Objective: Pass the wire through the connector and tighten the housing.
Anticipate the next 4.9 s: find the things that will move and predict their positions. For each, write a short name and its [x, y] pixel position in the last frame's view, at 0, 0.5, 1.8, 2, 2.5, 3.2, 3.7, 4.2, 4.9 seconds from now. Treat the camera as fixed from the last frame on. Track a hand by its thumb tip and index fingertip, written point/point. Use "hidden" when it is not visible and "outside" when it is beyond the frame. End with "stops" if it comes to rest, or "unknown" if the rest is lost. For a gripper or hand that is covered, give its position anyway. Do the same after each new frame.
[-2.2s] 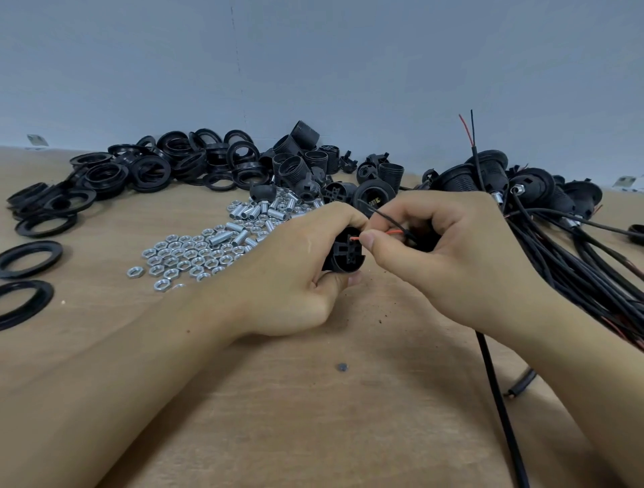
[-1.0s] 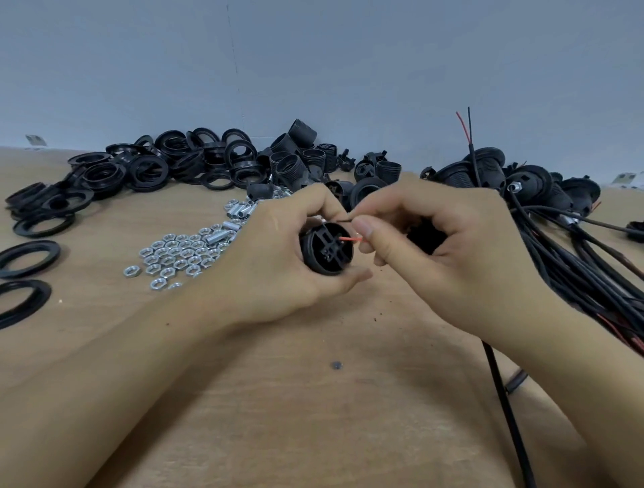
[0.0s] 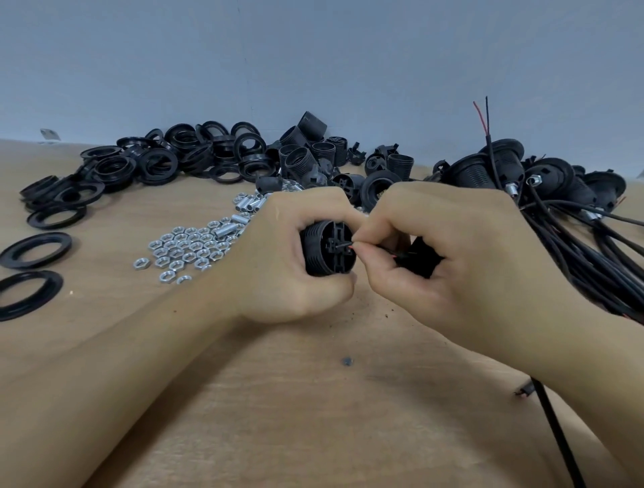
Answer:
black threaded socket body: [327, 248] [333, 254] [329, 231] [326, 227] [331, 192] [339, 217] [333, 223] [333, 232] [340, 222]
black socket cap with metal stem: [420, 258] [413, 263] [405, 229] [400, 226] [388, 210] [385, 217] [368, 223] [362, 229] [372, 222]
black two-core cable: [545, 405] [548, 411] [501, 375] [497, 362] [486, 330] [477, 334] [470, 357] [474, 382] [473, 362]
left hand: [347, 270]/[381, 246] [350, 282]/[371, 262] [375, 256]/[338, 200] [382, 252]/[346, 198] [368, 231]/[352, 168] [326, 146]/[357, 184] [303, 159]/[344, 183] [301, 182]/[338, 188] [317, 162]/[324, 201]
right hand: [372, 239]/[375, 251] [369, 245]/[372, 257] [406, 259]/[371, 206] [398, 251]/[373, 196] [405, 215]/[375, 195] [381, 236]/[356, 210] [354, 253]/[346, 191] [339, 263]/[362, 218] [352, 247]/[367, 205]

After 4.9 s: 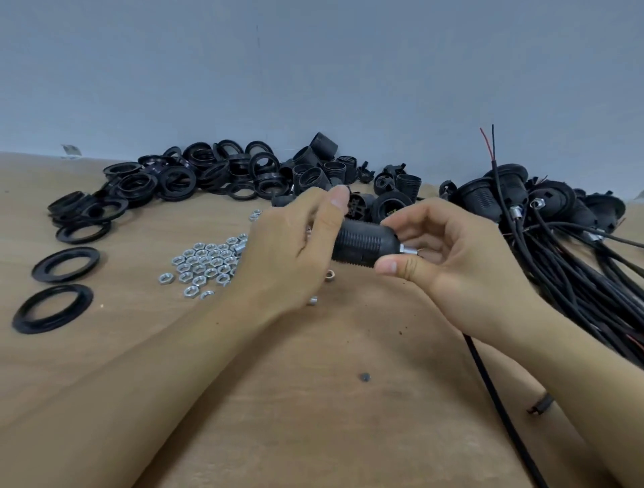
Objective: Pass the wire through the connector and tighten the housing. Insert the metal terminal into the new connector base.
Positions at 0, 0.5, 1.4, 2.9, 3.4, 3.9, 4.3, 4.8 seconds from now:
black threaded socket body: [358, 244] [352, 255] [353, 264] [384, 223] [390, 218] [389, 227] [492, 144] [595, 178]
black socket cap with metal stem: [388, 244] [383, 254] [385, 262] [416, 231] [422, 227] [421, 233] [525, 155] hidden
black two-core cable: [486, 379] [490, 388] [502, 398] [509, 379] [505, 374] [507, 375] [484, 348] [441, 264]
black plastic ring: [243, 191] [239, 201] [235, 214] [365, 218] [371, 213] [368, 225] [479, 136] [593, 168]
left hand: [339, 189]/[341, 223] [263, 199]/[250, 177] [250, 212]/[247, 213] [299, 123]/[336, 174] [244, 128]/[299, 168] [316, 159]/[346, 179] [288, 153]/[314, 175] [328, 242]/[328, 242]
right hand: [369, 268]/[384, 229] [371, 273]/[370, 238] [372, 274]/[368, 242] [413, 213]/[403, 218] [420, 207]/[404, 213] [409, 218]/[394, 220] [505, 154]/[527, 142] [535, 202]/[525, 178]

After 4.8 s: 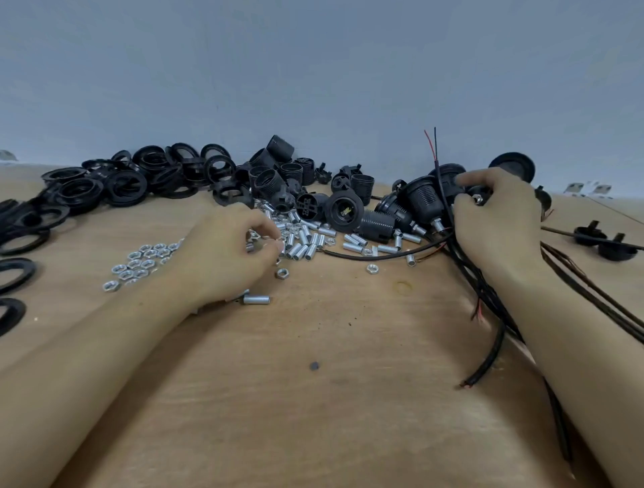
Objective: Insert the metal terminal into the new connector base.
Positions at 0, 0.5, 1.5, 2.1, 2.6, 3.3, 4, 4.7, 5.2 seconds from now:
black threaded socket body: [513, 173] [516, 201] stops
black two-core cable: [387, 257] [457, 237] stops
black plastic ring: [511, 164] [520, 192] stops
threaded metal tube: hidden hidden hidden [327, 257] [322, 257] [328, 251] [325, 244] [320, 254] [320, 235]
metal hex nut: [282, 273] [282, 273] [282, 273] [282, 273] [282, 273] [282, 273] [294, 274] [305, 275] [311, 236]
left hand: [281, 241]/[281, 241] [265, 246]/[280, 242] [283, 255]/[297, 245] [271, 248]/[280, 238] [263, 245]/[271, 242] [282, 252]/[282, 253] [294, 271]/[305, 266] [307, 277]/[313, 272] [308, 241]/[311, 236]
right hand: [468, 197]/[460, 175] [449, 189]/[434, 180] [320, 250]/[322, 247] [335, 259]/[324, 253] [330, 257]/[319, 253] [337, 249]/[326, 247] [332, 243]/[331, 241] [327, 253]/[328, 251] [333, 239]/[329, 233]

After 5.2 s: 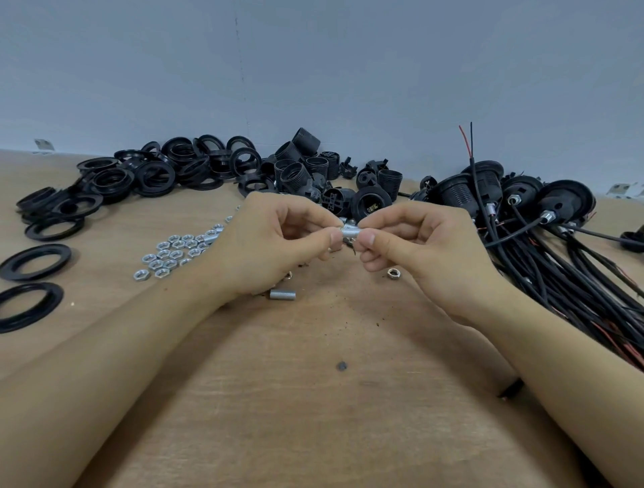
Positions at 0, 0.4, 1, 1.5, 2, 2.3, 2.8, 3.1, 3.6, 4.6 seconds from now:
threaded metal tube: [350, 231] [353, 227] [359, 219] [364, 224] [363, 224] [364, 233] [360, 241] [361, 240] [368, 222] [366, 209]
metal hex nut: [341, 232] [343, 227] [353, 218] [364, 224] [365, 224] [366, 233] [362, 241] [363, 240] [370, 223] [368, 209]
black socket cap: hidden hidden hidden hidden hidden hidden [267, 197] [257, 204] [269, 203] [332, 198]
left hand: [337, 238]/[341, 233] [334, 231]/[341, 220] [289, 218]/[324, 173] [311, 244]/[328, 159] [294, 219]/[325, 164] [275, 217]/[281, 198] [262, 210]/[264, 177] [275, 208]/[264, 186] [291, 206]/[275, 179] [329, 217]/[323, 212]
right hand: [363, 237]/[360, 230] [361, 234]/[360, 221] [370, 219]/[366, 225] [373, 222]/[370, 227] [374, 223]/[371, 227] [375, 233]/[374, 236] [372, 237]/[370, 239] [371, 236]/[369, 237] [376, 221]/[377, 215] [376, 213]/[377, 204]

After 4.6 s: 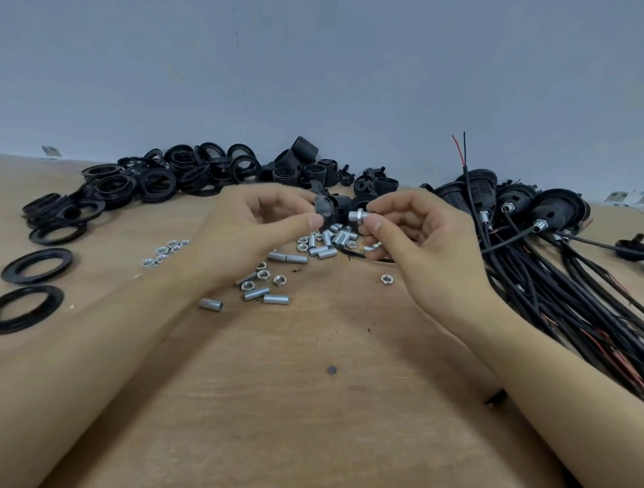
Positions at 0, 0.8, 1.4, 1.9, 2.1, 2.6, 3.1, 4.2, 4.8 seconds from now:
threaded metal tube: [357, 216] [348, 229] [353, 231] [347, 231] [350, 229] [346, 234] [350, 221] [359, 238] [356, 238]
metal hex nut: [360, 216] [349, 229] [354, 231] [347, 231] [348, 229] [347, 234] [344, 221] [352, 238] [351, 238]
black socket cap: [324, 206] [331, 227] [335, 229] [329, 233] [330, 229] [327, 238] [325, 217] [335, 233] [337, 233]
left hand: [321, 224]/[315, 220] [325, 223]/[334, 199] [337, 238]/[336, 205] [319, 223]/[334, 214] [326, 229]/[331, 210] [326, 222]/[335, 222] [321, 234]/[324, 201] [334, 248]/[336, 215] [334, 248]/[336, 217]
right hand: [367, 220]/[368, 212] [358, 233]/[353, 230] [363, 221]/[358, 235] [356, 232]/[350, 220] [359, 232]/[354, 226] [362, 234]/[356, 233] [365, 227]/[357, 211] [363, 212]/[361, 276] [362, 216]/[362, 271]

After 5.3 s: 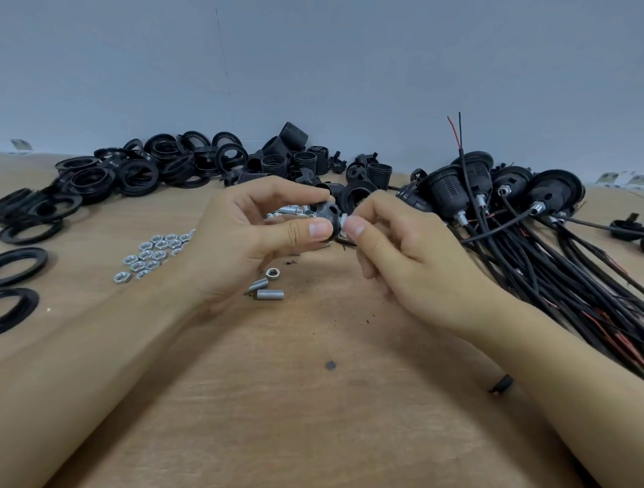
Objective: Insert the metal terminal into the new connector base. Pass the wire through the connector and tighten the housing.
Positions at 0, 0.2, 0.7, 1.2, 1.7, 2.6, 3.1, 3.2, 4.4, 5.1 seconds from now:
black threaded socket body: [553, 191] [553, 191] [553, 191] [553, 191] [553, 191] [573, 174] [553, 207] [531, 225] hidden hidden
black socket cap with metal stem: [543, 202] [543, 202] [543, 202] [543, 202] [543, 202] [572, 157] [565, 183] [541, 201] hidden hidden
black two-core cable: [481, 236] [481, 236] [481, 236] [481, 236] [481, 236] [482, 158] [537, 87] [538, 125] hidden hidden
black plastic ring: [558, 182] [558, 182] [558, 182] [558, 182] [558, 182] [574, 196] [544, 226] [524, 246] hidden hidden
threaded metal tube: [345, 222] [347, 222] [355, 227] [356, 227] [350, 226] [344, 222] [344, 223] [342, 222] [307, 211] [306, 212]
black socket cap: [328, 219] [329, 219] [332, 222] [337, 223] [331, 221] [325, 218] [325, 218] [324, 217] [307, 212] [306, 214]
black two-core cable: hidden hidden hidden hidden hidden [597, 128] [605, 95] [577, 119] [591, 193] [489, 138]
assembled black socket with cable: [511, 181] [511, 181] [511, 181] [511, 181] [511, 181] [527, 187] [518, 186] [516, 179] [511, 195] hidden
left hand: [327, 232]/[328, 200] [328, 233]/[329, 199] [336, 240]/[331, 204] [342, 243]/[337, 203] [335, 241]/[329, 206] [329, 234]/[324, 202] [327, 234]/[323, 200] [326, 233]/[322, 200] [306, 182]/[323, 202] [307, 188]/[321, 204]
right hand: [350, 212]/[357, 247] [357, 201]/[358, 247] [366, 192]/[371, 252] [362, 203]/[375, 252] [533, 237]/[551, 254] [626, 121]/[593, 108] [629, 107]/[617, 88] [601, 124]/[580, 119] [590, 61]/[576, 60] [499, 98]/[512, 95]

